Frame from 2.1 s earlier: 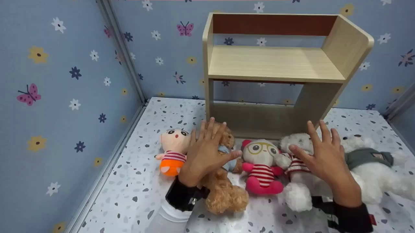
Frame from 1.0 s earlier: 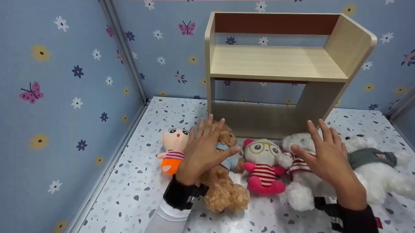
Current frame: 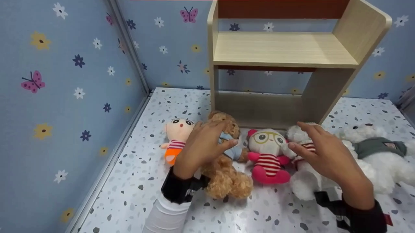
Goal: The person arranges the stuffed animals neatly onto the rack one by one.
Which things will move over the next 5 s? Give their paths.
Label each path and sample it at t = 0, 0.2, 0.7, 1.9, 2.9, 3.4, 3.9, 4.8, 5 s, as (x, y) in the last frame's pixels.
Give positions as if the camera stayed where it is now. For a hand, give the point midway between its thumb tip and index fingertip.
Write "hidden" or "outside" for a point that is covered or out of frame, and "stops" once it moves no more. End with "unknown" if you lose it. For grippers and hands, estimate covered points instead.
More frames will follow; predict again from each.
left hand: (229, 127) (231, 130) (241, 141) (256, 160) (258, 162) (259, 162) (258, 160) (255, 159) (254, 158)
right hand: (288, 130) (284, 135) (275, 150) (274, 170) (270, 173) (270, 172) (273, 173) (275, 170) (276, 169)

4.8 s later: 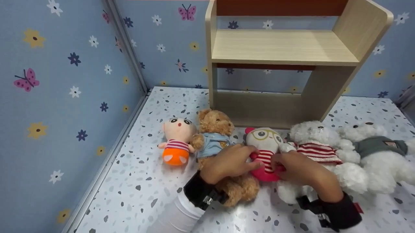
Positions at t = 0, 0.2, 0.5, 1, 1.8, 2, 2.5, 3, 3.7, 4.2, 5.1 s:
pink and white panda plush with yellow glasses: (265, 153) (264, 153) (262, 152) (261, 151) (260, 148) (260, 147) (260, 146) (261, 145) (263, 140) (264, 136) (267, 132)
left hand: (254, 158) (254, 157) (253, 157) (250, 157) (244, 156) (244, 156) (247, 149) (249, 145) (248, 140) (248, 137) (249, 136)
right hand: (274, 169) (275, 169) (275, 168) (273, 168) (268, 165) (268, 164) (267, 163) (264, 161) (265, 154) (266, 149) (269, 151)

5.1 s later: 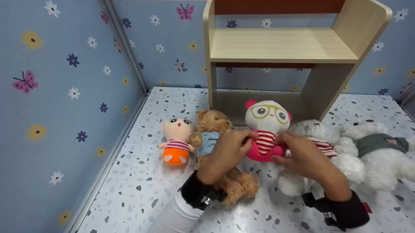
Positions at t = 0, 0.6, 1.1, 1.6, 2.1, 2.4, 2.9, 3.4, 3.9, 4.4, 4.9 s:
pink and white panda plush with yellow glasses: (267, 131) (268, 129) (270, 128) (271, 125) (273, 120) (275, 117) (275, 115) (271, 114) (268, 115) (267, 115) (264, 114)
left hand: (249, 135) (250, 134) (249, 134) (250, 133) (250, 131) (251, 130) (254, 129) (253, 129) (250, 126) (248, 126) (247, 126)
right hand: (269, 150) (270, 149) (271, 150) (273, 149) (275, 146) (276, 143) (275, 143) (273, 144) (271, 146) stops

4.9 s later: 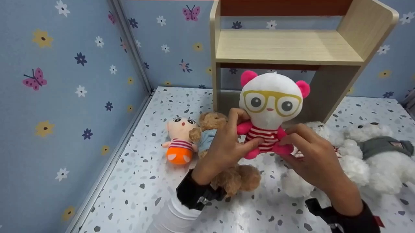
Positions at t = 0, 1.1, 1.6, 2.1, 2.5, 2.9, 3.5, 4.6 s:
pink and white panda plush with yellow glasses: (268, 114) (251, 104) (246, 102) (244, 100) (244, 100) (243, 100) (246, 102) (244, 41)
brown teddy bear in blue shirt: (208, 144) (208, 144) (208, 144) (208, 144) (224, 163) (223, 163) (234, 159) (234, 159)
left hand: (251, 126) (236, 115) (231, 113) (230, 113) (229, 113) (228, 112) (231, 114) (235, 57)
right hand: (273, 146) (270, 148) (257, 161) (241, 180) (234, 183) (232, 183) stops

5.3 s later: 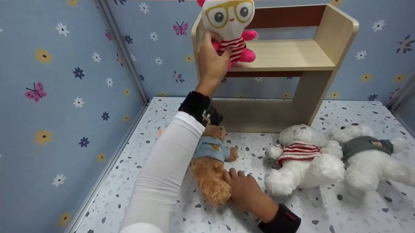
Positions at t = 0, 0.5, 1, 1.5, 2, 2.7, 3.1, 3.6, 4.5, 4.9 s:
pink and white panda plush with yellow glasses: (230, 30) (226, 28) (225, 28) (223, 28) (223, 25) (222, 23) (221, 23) (222, 22) (221, 26) (221, 26)
left hand: (219, 41) (216, 38) (214, 39) (217, 35) (220, 45) (220, 41) (222, 40) (223, 41) (223, 50) (222, 64)

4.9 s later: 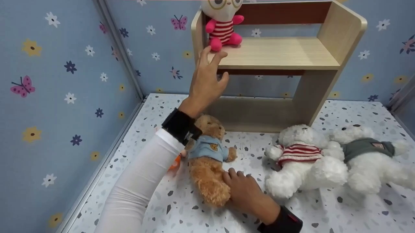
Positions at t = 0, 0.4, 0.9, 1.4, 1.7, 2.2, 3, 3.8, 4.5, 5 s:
brown teddy bear in blue shirt: (209, 159) (209, 159) (209, 159) (207, 153) (206, 153) (205, 153) (204, 153) (205, 153) stops
left hand: (223, 61) (217, 81) (203, 116) (198, 124) (197, 125) (193, 142) (195, 143) (195, 141) (198, 134) (200, 130)

